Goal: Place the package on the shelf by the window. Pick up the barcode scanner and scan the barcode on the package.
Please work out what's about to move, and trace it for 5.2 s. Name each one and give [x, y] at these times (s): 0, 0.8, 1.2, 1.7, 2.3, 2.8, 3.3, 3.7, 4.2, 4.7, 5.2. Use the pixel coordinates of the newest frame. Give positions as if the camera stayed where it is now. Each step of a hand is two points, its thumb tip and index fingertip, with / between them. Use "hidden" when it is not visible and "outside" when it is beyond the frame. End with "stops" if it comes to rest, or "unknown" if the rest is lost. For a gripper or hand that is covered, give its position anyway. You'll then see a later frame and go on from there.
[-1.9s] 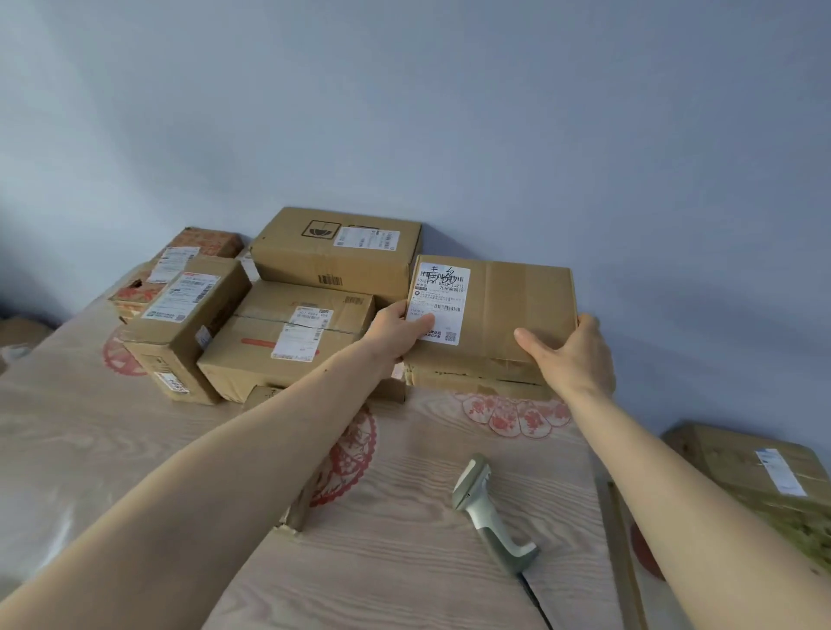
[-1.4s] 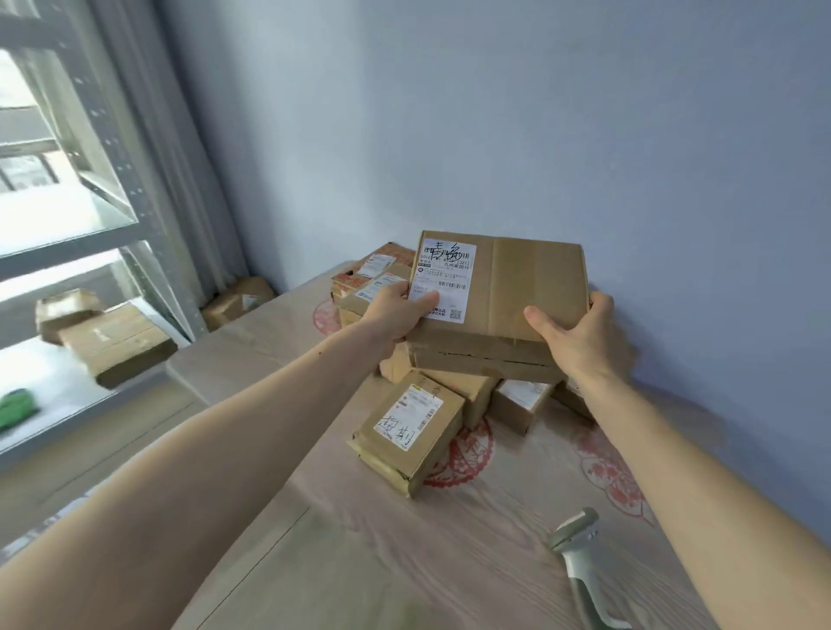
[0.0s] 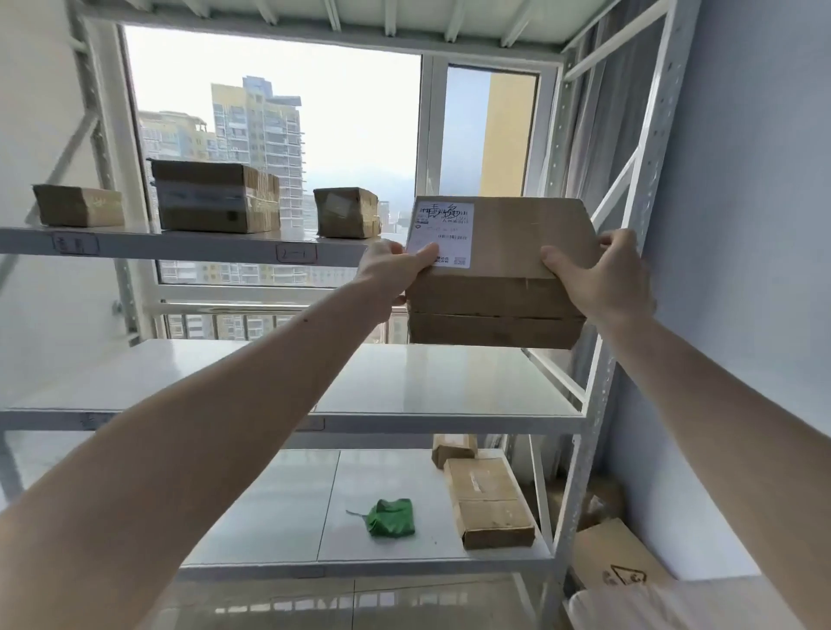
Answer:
wide cardboard box with corner label: [497, 270] [443, 200] [439, 211] [441, 214] [444, 214] [444, 213] [435, 215] [435, 215] hidden hidden hidden
left hand: [440, 245]/[423, 256] [426, 182]/[395, 169] [426, 195]/[406, 189] [421, 212]/[403, 198] [423, 230]/[405, 220] [422, 207]/[386, 203] [470, 186]/[459, 175] [567, 244]/[564, 235] outside unknown
right hand: [543, 244]/[596, 241] [467, 167]/[503, 166] [460, 182]/[492, 181] [460, 203]/[486, 195] [463, 231]/[482, 220] [470, 221]/[498, 212] [529, 215]/[546, 214] [637, 266]/[663, 269] outside unknown

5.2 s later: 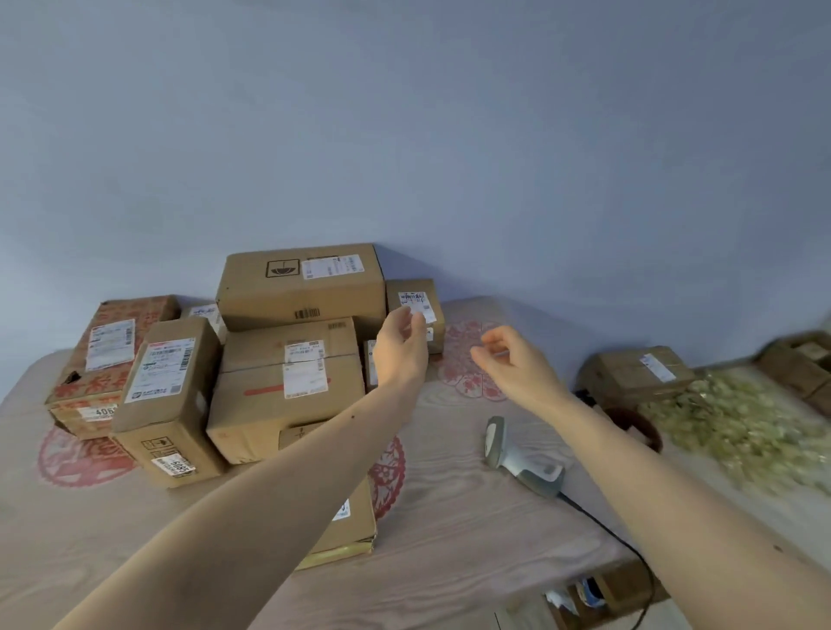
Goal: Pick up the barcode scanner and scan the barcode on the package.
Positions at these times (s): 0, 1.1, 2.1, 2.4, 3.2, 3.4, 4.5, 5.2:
small cardboard box with scribbled label: [373, 364] [373, 364] [389, 359] [400, 372] [444, 395] stops
gray corded barcode scanner: [519, 461] [511, 454] [426, 367] [441, 370] [490, 383] [484, 384] [469, 382] [498, 382]
left hand: [417, 313]/[407, 305] [432, 413]/[426, 418] [393, 348]/[378, 359] [398, 359]/[384, 365] [434, 390]/[411, 391] [423, 390]/[414, 395] [423, 388]/[434, 396] [426, 385]/[434, 391]
right hand: [473, 347]/[481, 340] [505, 477]/[506, 456] [409, 375]/[412, 370] [424, 378]/[427, 376] [476, 394]/[476, 393] [467, 401]/[473, 396] [452, 394]/[459, 397] [479, 383]/[486, 387]

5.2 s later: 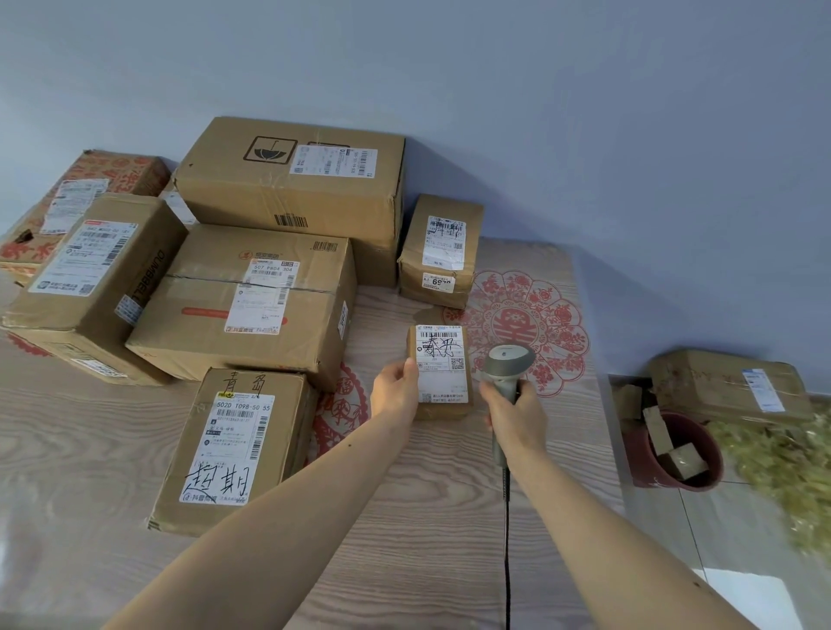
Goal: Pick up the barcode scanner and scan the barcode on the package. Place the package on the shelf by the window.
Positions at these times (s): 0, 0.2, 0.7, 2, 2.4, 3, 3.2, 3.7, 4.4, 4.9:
small cardboard box with scribbled label: [440, 370] [440, 370] [439, 370] [418, 311] [332, 245] outside hidden hidden hidden hidden
gray corded barcode scanner: [505, 388] [516, 397] [506, 412] [494, 437] stops
left hand: [410, 359]/[421, 367] [411, 360]/[419, 367] [408, 363]/[421, 374] [396, 316]/[393, 316] [307, 260]/[310, 258] outside unknown
right hand: [479, 380]/[491, 385] [491, 395]/[503, 397] [477, 415]/[501, 414] [436, 320]/[444, 311] [356, 255]/[370, 241] outside outside unknown

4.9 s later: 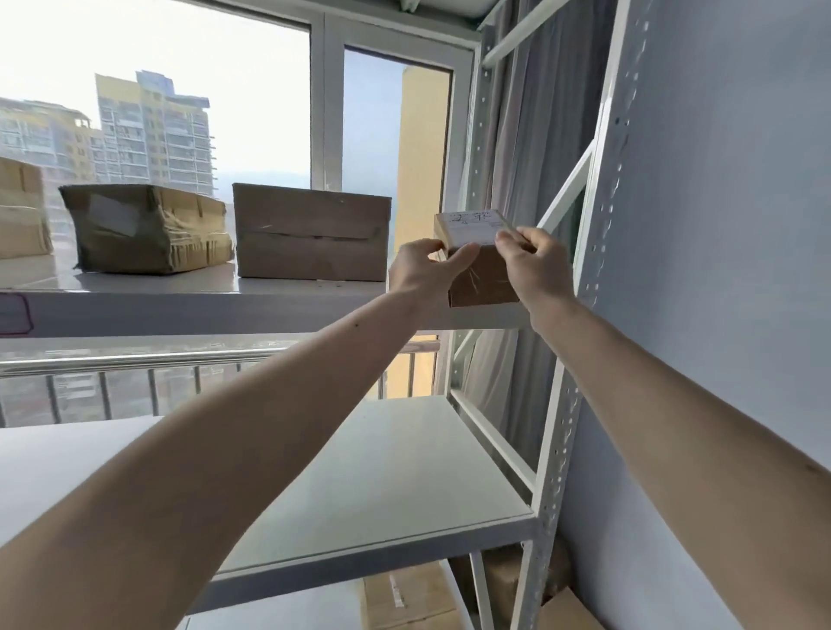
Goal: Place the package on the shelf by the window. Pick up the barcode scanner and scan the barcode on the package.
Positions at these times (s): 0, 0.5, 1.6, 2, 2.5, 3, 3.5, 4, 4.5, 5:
small cardboard box with scribbled label: [480, 257] [467, 254] [457, 260] [457, 260] hidden hidden hidden hidden hidden hidden
left hand: [475, 239]/[447, 239] [465, 248]/[445, 240] [507, 210]/[491, 198] [647, 308]/[639, 298] outside unknown
right hand: [503, 229]/[504, 233] [483, 228]/[489, 242] [568, 234]/[566, 240] [725, 332]/[721, 337] outside unknown

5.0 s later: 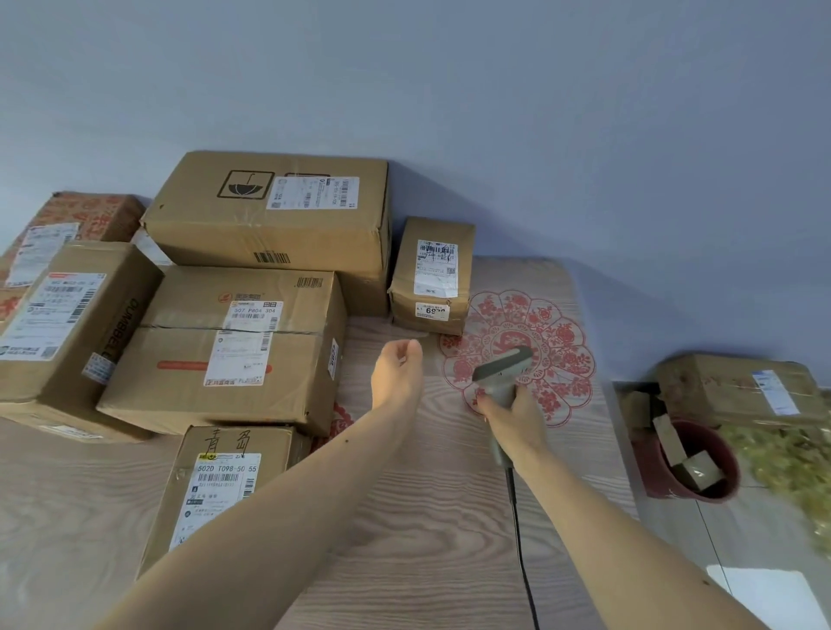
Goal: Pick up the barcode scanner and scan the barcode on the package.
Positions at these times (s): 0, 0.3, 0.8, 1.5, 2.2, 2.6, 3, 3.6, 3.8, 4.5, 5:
narrow cardboard box with 69 sticker: [432, 274] [433, 273] [437, 273] [432, 340] [428, 410] [427, 411] [427, 408] [427, 409] [426, 409] [427, 406] [436, 389]
gray corded barcode scanner: [503, 392] [481, 319] [478, 302] [486, 377] [497, 451] [471, 453] [467, 446] [458, 440] [458, 439] [479, 429] [545, 419]
left hand: [410, 341]/[410, 343] [398, 291]/[392, 292] [408, 278]/[391, 282] [408, 368]/[397, 382] [396, 455]/[369, 430] [389, 432]/[370, 418] [392, 432]/[376, 413] [389, 433]/[377, 415] [390, 434]/[380, 416] [390, 428]/[380, 410] [394, 409]/[392, 400]
right hand: [479, 397]/[490, 396] [454, 322]/[467, 322] [453, 304]/[466, 303] [464, 394]/[468, 390] [471, 479]/[474, 467] [449, 482]/[454, 485] [445, 479]/[446, 482] [436, 470]/[436, 472] [435, 469]/[435, 471] [452, 453]/[455, 453] [518, 423]/[527, 418]

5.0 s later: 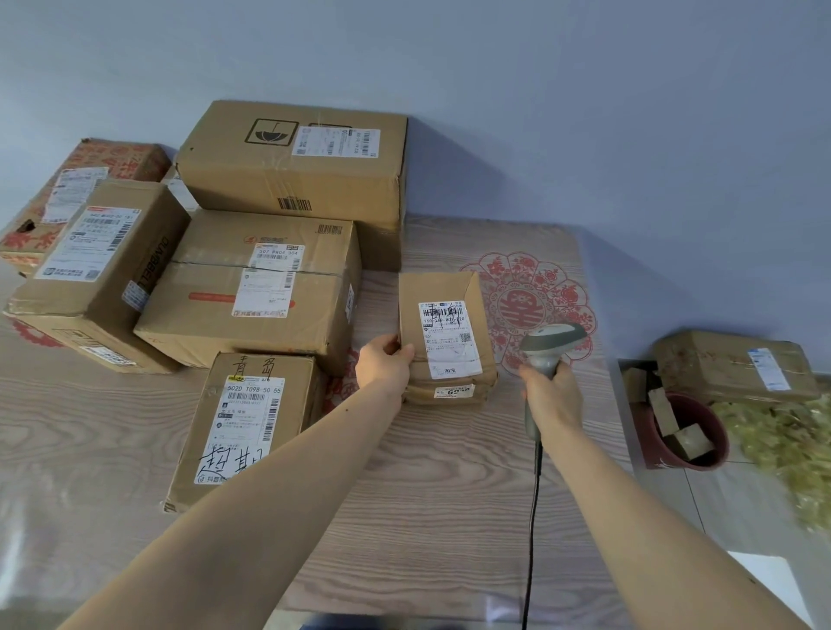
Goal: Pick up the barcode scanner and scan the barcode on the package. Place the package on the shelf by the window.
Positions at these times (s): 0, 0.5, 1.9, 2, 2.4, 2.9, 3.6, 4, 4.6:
narrow cardboard box with 69 sticker: [445, 336] [447, 321] [447, 299] [447, 291] [445, 256] [429, 189] [221, 149] outside hidden
gray corded barcode scanner: [547, 368] [533, 390] [529, 409] [529, 409] [529, 409] [529, 409] [529, 409] hidden hidden
left hand: [407, 347]/[405, 341] [409, 325]/[393, 318] [415, 315]/[418, 303] [414, 306]/[418, 294] [404, 274]/[414, 264] [377, 224]/[396, 209] [160, 196]/[168, 173] outside unknown
right hand: [522, 363]/[531, 360] [507, 389]/[522, 392] [481, 316]/[478, 331] [483, 309]/[480, 328] [490, 279]/[485, 304] [481, 220]/[476, 252] [295, 173]/[306, 213] outside unknown

